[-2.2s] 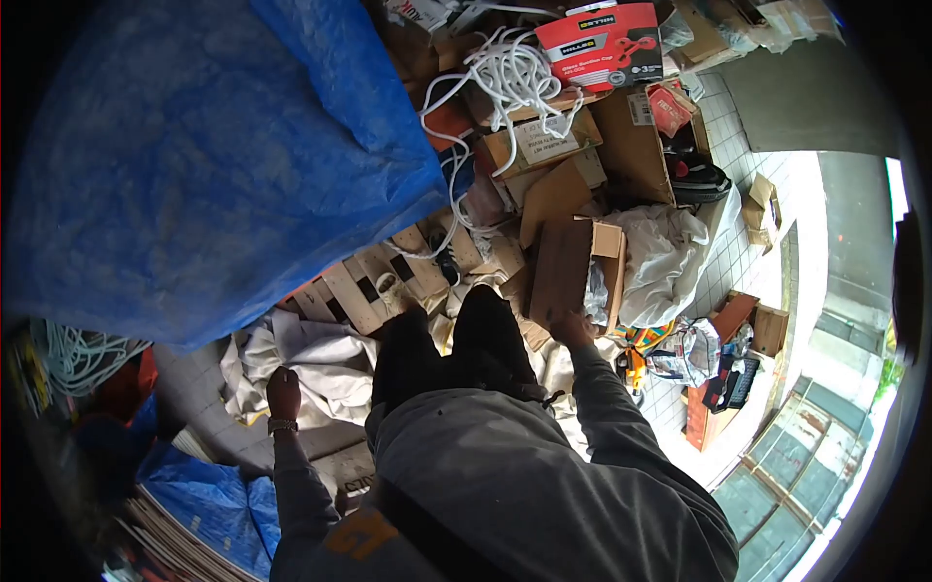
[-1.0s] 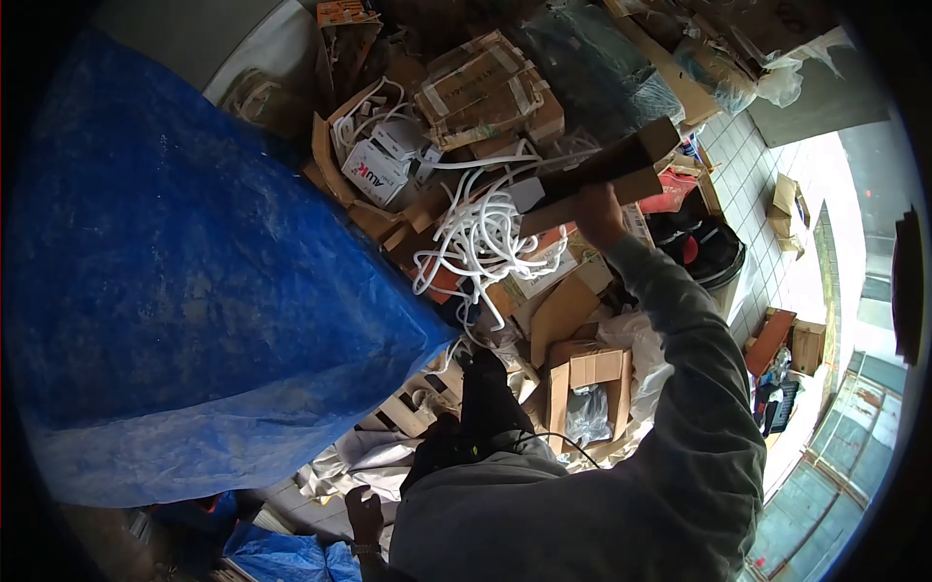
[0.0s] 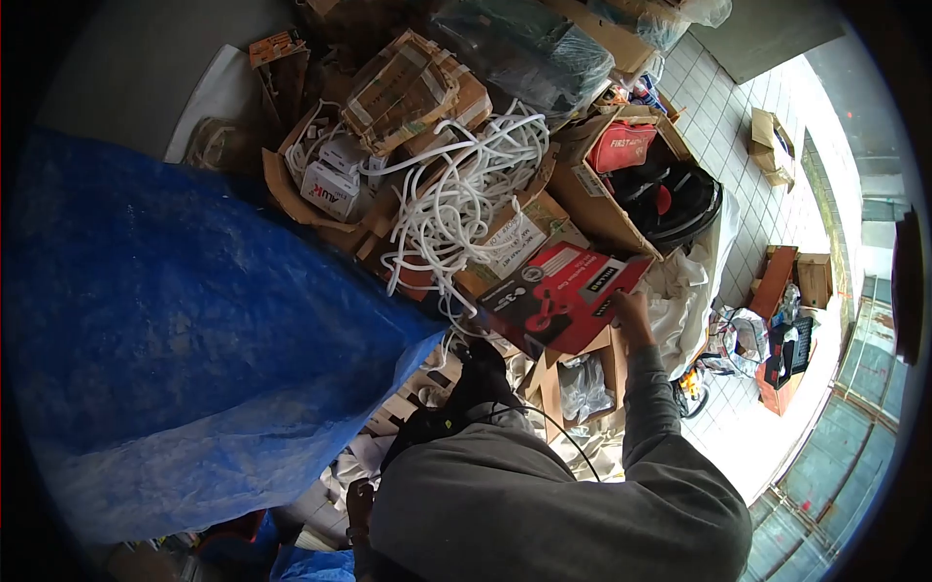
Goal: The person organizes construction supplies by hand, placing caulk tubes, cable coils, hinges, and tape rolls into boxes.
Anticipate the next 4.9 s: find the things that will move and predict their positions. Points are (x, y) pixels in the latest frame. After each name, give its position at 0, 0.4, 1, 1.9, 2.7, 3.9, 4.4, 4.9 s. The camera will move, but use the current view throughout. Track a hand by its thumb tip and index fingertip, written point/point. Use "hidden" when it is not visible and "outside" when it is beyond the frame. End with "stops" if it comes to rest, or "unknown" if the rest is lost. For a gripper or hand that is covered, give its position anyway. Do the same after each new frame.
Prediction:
red suction cup product box: (561, 298) (600, 262) stops
tangled white foam cord: (463, 201) (463, 201) (468, 200) (603, 245) (499, 223) (452, 210) stops
flat brown printed cardboard box: (399, 93) (399, 93) (399, 93) (399, 93) (399, 93) (399, 93) (399, 91) (376, 111)
left hand: (373, 483)/(371, 477) (369, 507)/(368, 502) (388, 536)/(388, 533) (361, 478)/(362, 471) (400, 512)/(397, 506) unknown
right hand: (615, 291)/(612, 290) (482, 234)/(507, 198) (462, 204)/(478, 196) (687, 283)/(689, 274) (527, 223)/(538, 209) (428, 109)/(454, 109) (436, 87)/(450, 80) (427, 111)/(439, 112)

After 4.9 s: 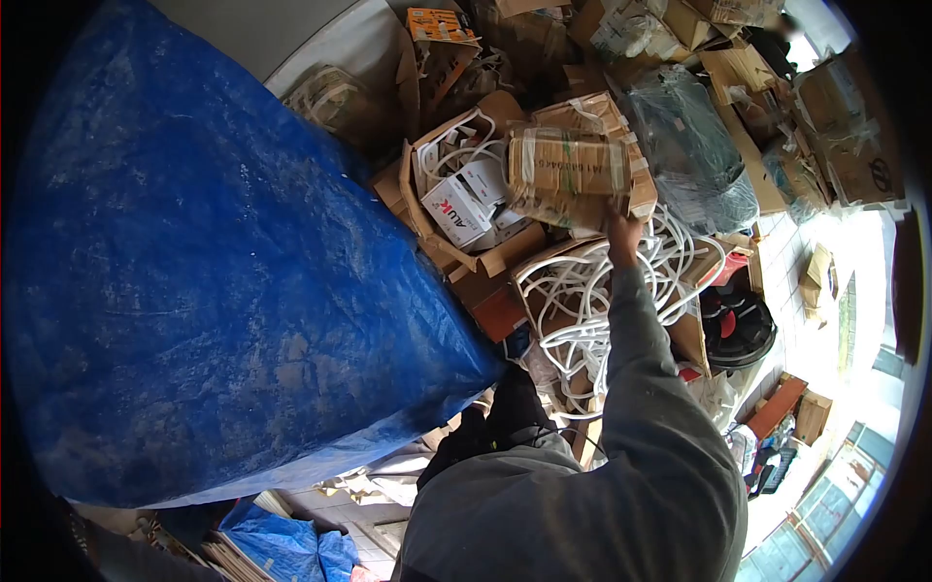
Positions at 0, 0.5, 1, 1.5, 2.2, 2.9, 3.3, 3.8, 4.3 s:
flat brown printed cardboard box: (568, 178) (589, 319) (582, 298) stops
cardboard box with white tape strips: (609, 138) (609, 138) (613, 163) (600, 163) (587, 156) (599, 158) (640, 300) (688, 423) (675, 388)
right hand: (612, 201)/(615, 202) (628, 313)/(631, 309) (580, 207)/(592, 205) (535, 235)/(538, 223) (576, 211)/(578, 198) (603, 186)/(596, 171) (678, 331)/(671, 298) (694, 448)/(715, 411) (663, 421)/(673, 401)

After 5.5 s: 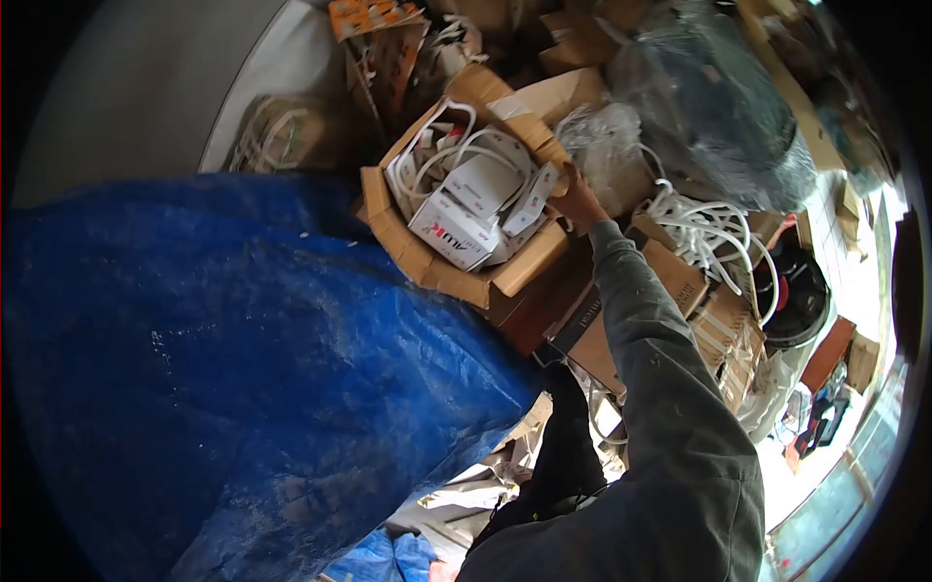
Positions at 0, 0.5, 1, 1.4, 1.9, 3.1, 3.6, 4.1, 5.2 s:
small white AluK box: (532, 199) (529, 249) (520, 350) (497, 497) outside outside outside outside outside

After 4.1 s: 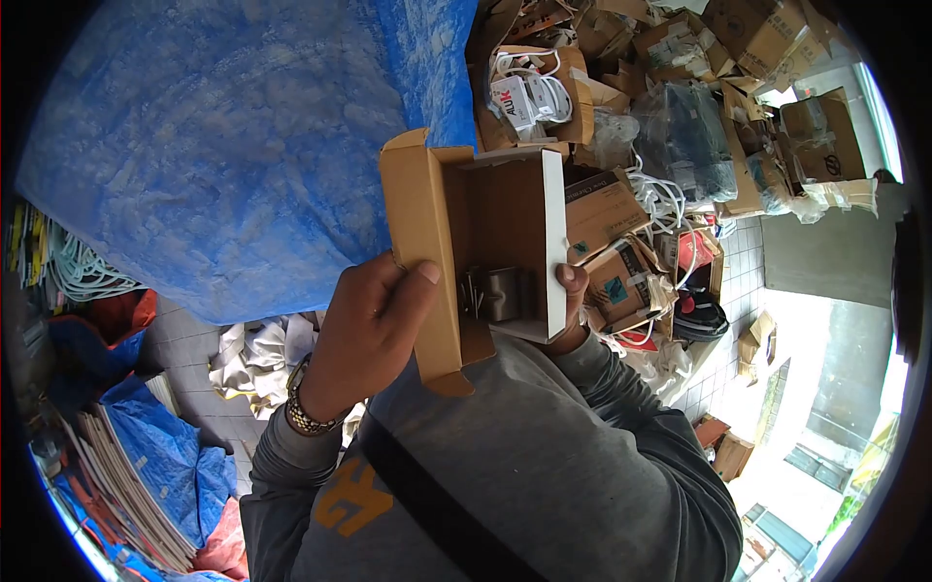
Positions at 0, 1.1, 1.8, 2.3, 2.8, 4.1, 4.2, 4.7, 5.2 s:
small white AluK box: (492, 250) (445, 247) (520, 207) (529, 161) (548, 155) (528, 173) (503, 192) (476, 185) (469, 198)
large steel hinge: (495, 294) (495, 294) (495, 294) (495, 294) (495, 294) (495, 294) (495, 294) (490, 233) (463, 162)
left hand: (434, 267)/(427, 291) (435, 290)/(415, 214) (424, 235)/(425, 182) (506, 151)/(483, 136) (547, 118)/(533, 109) (402, 181)/(379, 152) (406, 163)/(380, 116) (497, 226)/(510, 167) (473, 173)/(462, 120)
right hand: (562, 270)/(496, 227) (448, 302)/(477, 221) (589, 229)/(517, 192) (587, 169)/(515, 153) (577, 172)/(527, 155) (569, 217)/(530, 181) (564, 217)/(525, 182) (539, 226)/(499, 186) (537, 230)/(485, 190)

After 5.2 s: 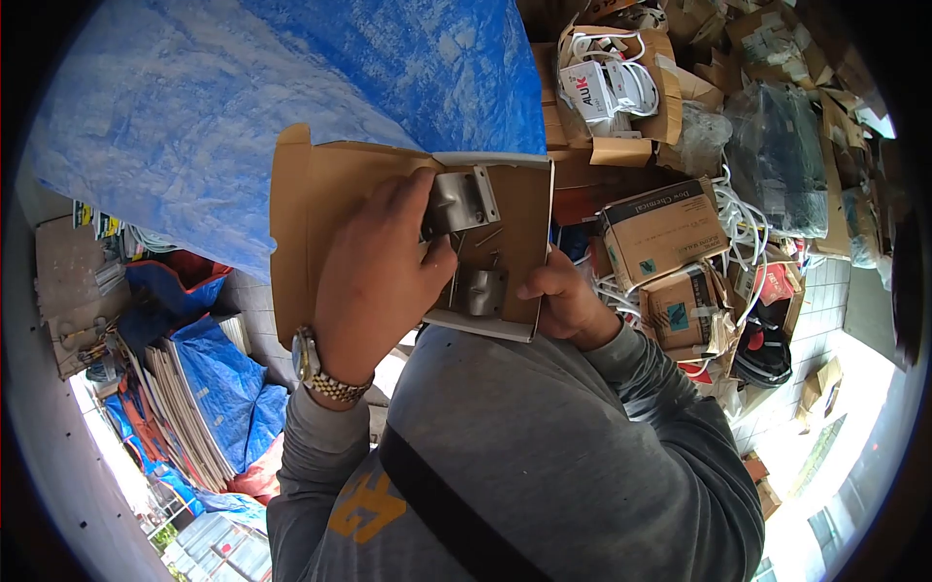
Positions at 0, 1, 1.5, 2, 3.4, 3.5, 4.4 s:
small white AluK box: (459, 247) (459, 228) (459, 229) (453, 227) (436, 250) (435, 251) (457, 172)
large steel hinge: (462, 201) (480, 181) (480, 181) (480, 181) (473, 206) (470, 205) (306, 352)
small steel hinge: (478, 291) (478, 291) (481, 283) (467, 232) (472, 207) (469, 206) (284, 332)
left hand: (437, 239)/(427, 176) (442, 235)/(431, 238) (462, 273)/(467, 257) (435, 259)/(429, 254) (450, 214)/(454, 193) (446, 214)/(449, 192) (311, 369)/(319, 293)
right hand: (528, 291)/(485, 233) (519, 293)/(486, 230) (522, 285)/(483, 226) (521, 285)/(480, 232) (508, 293)/(468, 251) (508, 292)/(469, 250) (522, 207)/(496, 173)

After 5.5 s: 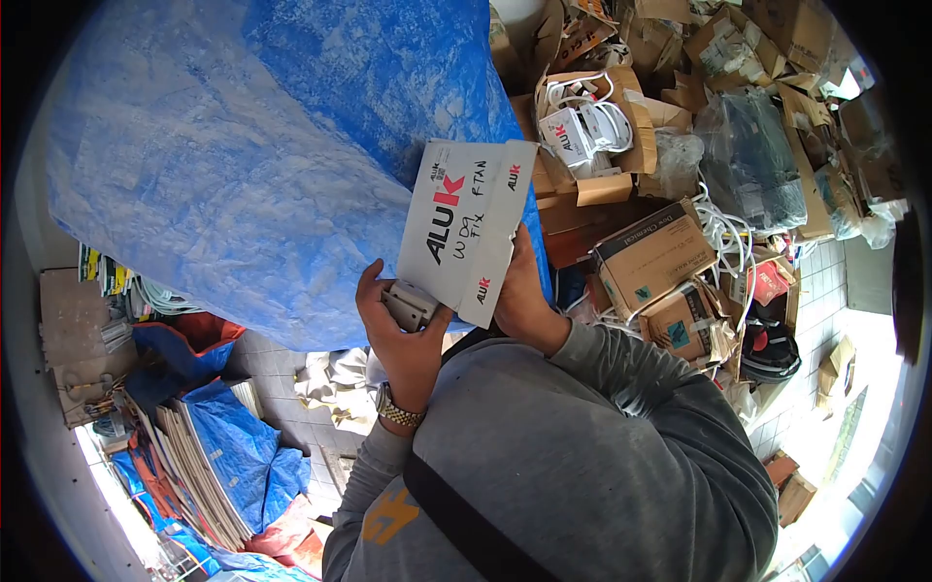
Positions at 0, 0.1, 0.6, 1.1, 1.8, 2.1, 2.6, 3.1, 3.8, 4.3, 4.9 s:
small white AluK box: (466, 228) (460, 223) (485, 227) (478, 216) (459, 223) (471, 220) (567, 247) (640, 265) (631, 268) stops
large steel hinge: (409, 306) (420, 309) (458, 318) (370, 303) (350, 295) (387, 289) (490, 280) (569, 279) (525, 286) (547, 250) (472, 341)
small steel hinge: (409, 306) (420, 311) (458, 321) (369, 304) (351, 295) (388, 289) (491, 283) (564, 280) (518, 289) (542, 253) hidden
left hand: (443, 305)/(392, 275) (448, 305)/(400, 277) (464, 318)/(440, 284) (419, 290)/(361, 269) (384, 276)/(317, 265) (410, 274)/(382, 261) (508, 276)/(503, 273) (582, 257)/(580, 263) (534, 265)/(530, 272) (551, 228)/(548, 234) (480, 327)/(469, 332)
right hand: (467, 257)/(486, 225) (460, 262)/(485, 225) (508, 243)/(468, 232) (485, 254)/(500, 241) (497, 268)/(503, 258) (515, 272)/(520, 258) (591, 301)/(597, 286) (645, 313)/(651, 297) (653, 294)/(657, 308) (653, 298)/(665, 309) (579, 139)/(591, 137)

